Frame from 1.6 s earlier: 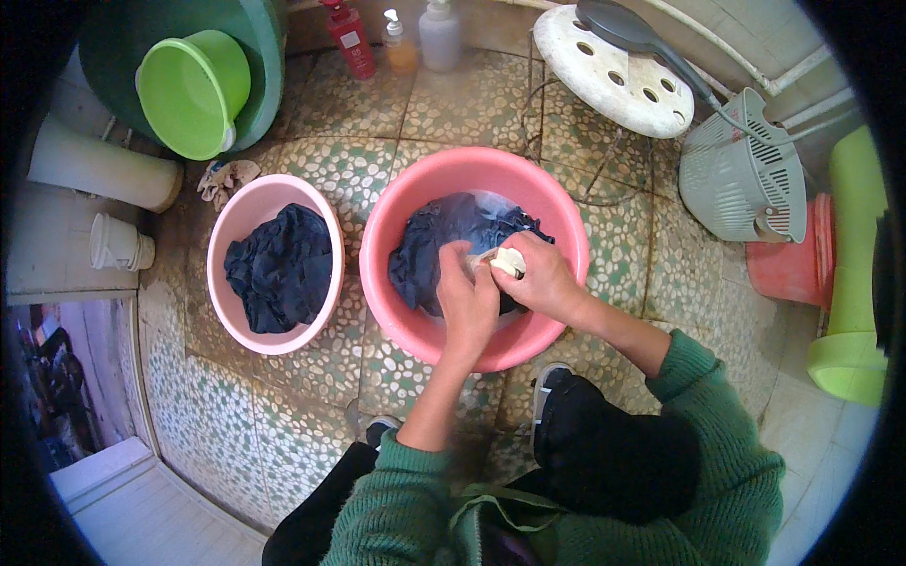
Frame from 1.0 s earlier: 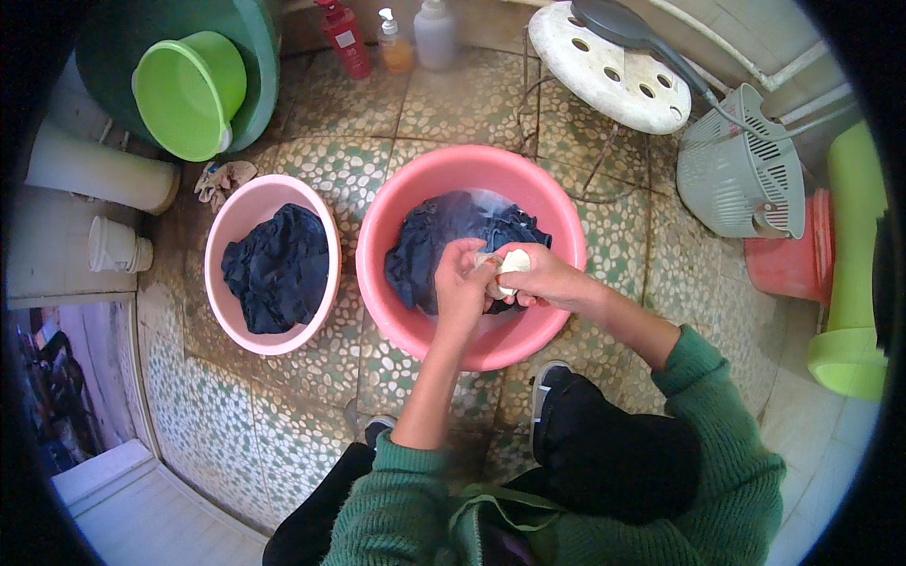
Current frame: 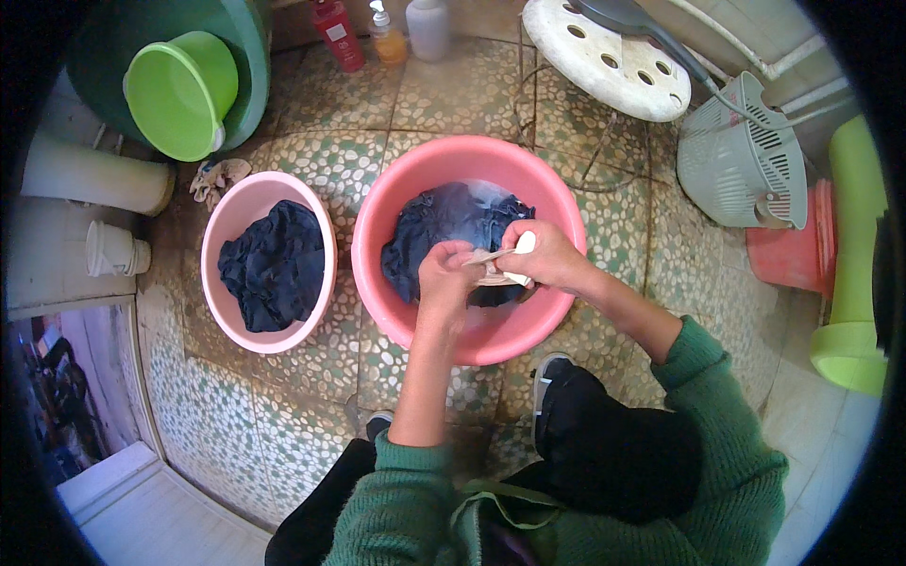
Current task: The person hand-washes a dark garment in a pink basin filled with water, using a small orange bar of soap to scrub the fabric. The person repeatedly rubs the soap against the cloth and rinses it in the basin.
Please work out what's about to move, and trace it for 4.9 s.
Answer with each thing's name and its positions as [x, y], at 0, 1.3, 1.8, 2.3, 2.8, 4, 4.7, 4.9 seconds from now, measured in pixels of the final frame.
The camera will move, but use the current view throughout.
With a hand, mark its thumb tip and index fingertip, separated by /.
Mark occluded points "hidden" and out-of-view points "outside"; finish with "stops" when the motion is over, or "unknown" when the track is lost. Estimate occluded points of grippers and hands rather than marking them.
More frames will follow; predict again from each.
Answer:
left hand: [483, 265]/[469, 243] [499, 263]/[482, 255] [500, 265]/[491, 263] [505, 263]/[481, 255] [494, 255]/[490, 250] [496, 247]/[489, 246] [499, 262]/[480, 253] [489, 261]/[469, 253]
right hand: [505, 266]/[508, 258] [512, 250]/[494, 237] [507, 262]/[503, 256] [514, 249]/[499, 253] [513, 247]/[509, 242] [505, 259]/[503, 261] stops

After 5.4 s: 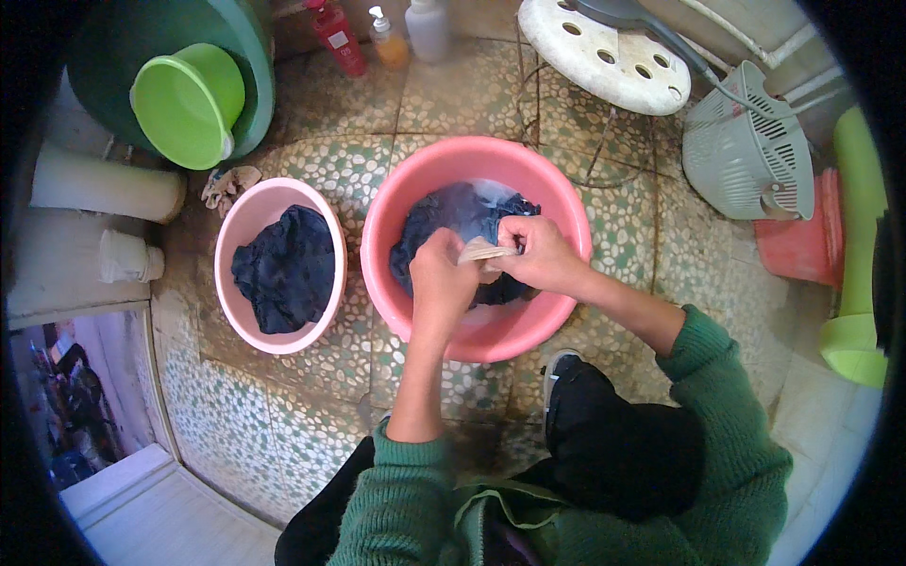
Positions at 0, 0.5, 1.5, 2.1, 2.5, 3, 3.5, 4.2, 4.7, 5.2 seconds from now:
beige nylon stocking: [483, 255] [469, 242] [468, 206] [456, 200] [471, 192] [456, 190] [490, 175] [455, 181] [450, 187] [477, 194]
left hand: [476, 261]/[456, 250] [454, 238]/[441, 234] [469, 207]/[454, 207] [434, 194]/[430, 199] [471, 184]/[476, 184] [440, 148]/[448, 157] [485, 143]/[486, 151] [426, 130]/[416, 120] [355, 208]/[340, 211] [442, 214]/[434, 190]
right hand: [490, 264]/[512, 257] [479, 237]/[497, 229] [489, 224]/[494, 222] [475, 181]/[474, 188] [474, 218]/[461, 175] [466, 229]/[466, 243] [472, 250]/[465, 241] [480, 239]/[473, 242] [531, 180]/[524, 182] [498, 195]/[504, 208]

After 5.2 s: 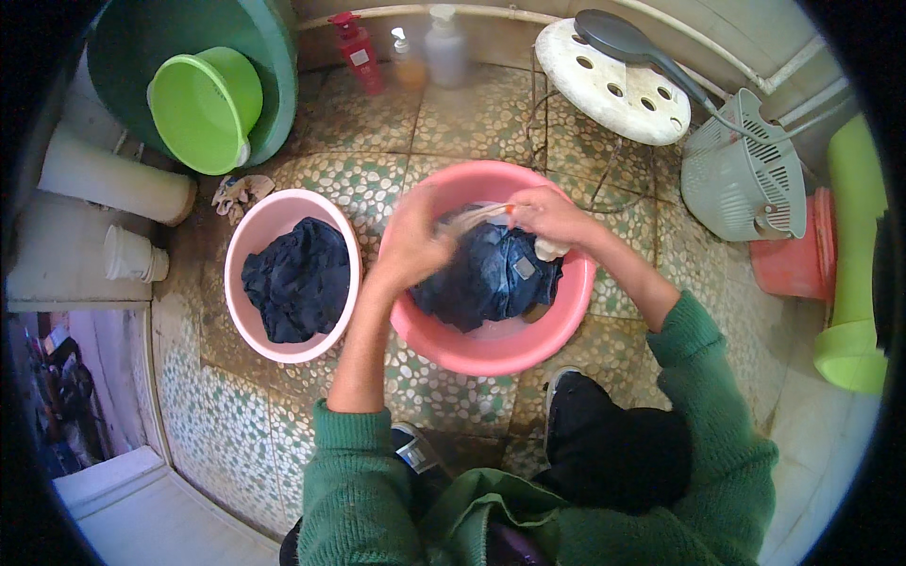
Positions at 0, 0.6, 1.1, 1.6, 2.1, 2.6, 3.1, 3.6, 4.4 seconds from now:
beige nylon stocking: [488, 215] [481, 226] [474, 228] [500, 215] [476, 247] [479, 230] [494, 245] [519, 272] [514, 265]
left hand: [455, 233]/[447, 209] [466, 236]/[461, 231] [468, 227]/[463, 228] [500, 234]/[520, 244] [456, 229]/[465, 223] [476, 242]/[483, 254] [492, 267]/[493, 259] [506, 265]/[516, 254] [502, 262]/[501, 254]
right hand: [508, 217]/[512, 229] [491, 224]/[493, 220] [483, 223]/[493, 224] [502, 200]/[491, 204] [522, 243]/[519, 248] [526, 245]/[514, 254] [503, 249]/[499, 243] [507, 256]/[498, 259] [510, 268]/[506, 253]

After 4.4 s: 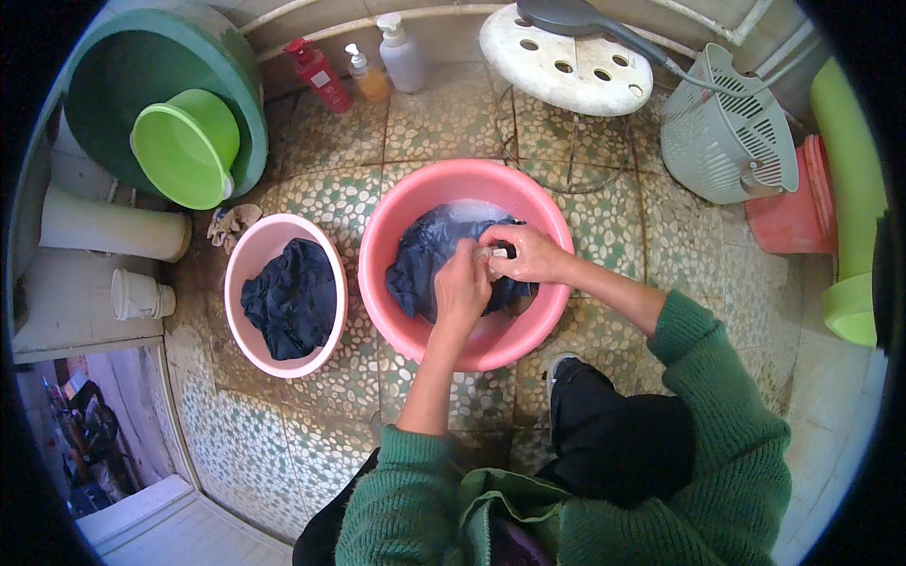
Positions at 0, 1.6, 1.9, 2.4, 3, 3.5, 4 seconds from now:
beige nylon stocking: [493, 259] [494, 249] [503, 232] [489, 258] [490, 211] [482, 234] [475, 213]
left hand: [480, 258]/[477, 250] [499, 253]/[494, 233] [505, 248]/[503, 234] [488, 255]/[492, 255] [471, 234]/[465, 230] [480, 226]/[469, 207] [458, 200]/[463, 204]
right hand: [488, 263]/[484, 248] [500, 246]/[502, 240] [506, 229]/[508, 222] [487, 239]/[486, 230] [495, 205]/[500, 190] [494, 251]/[499, 233] [486, 191]/[470, 200]

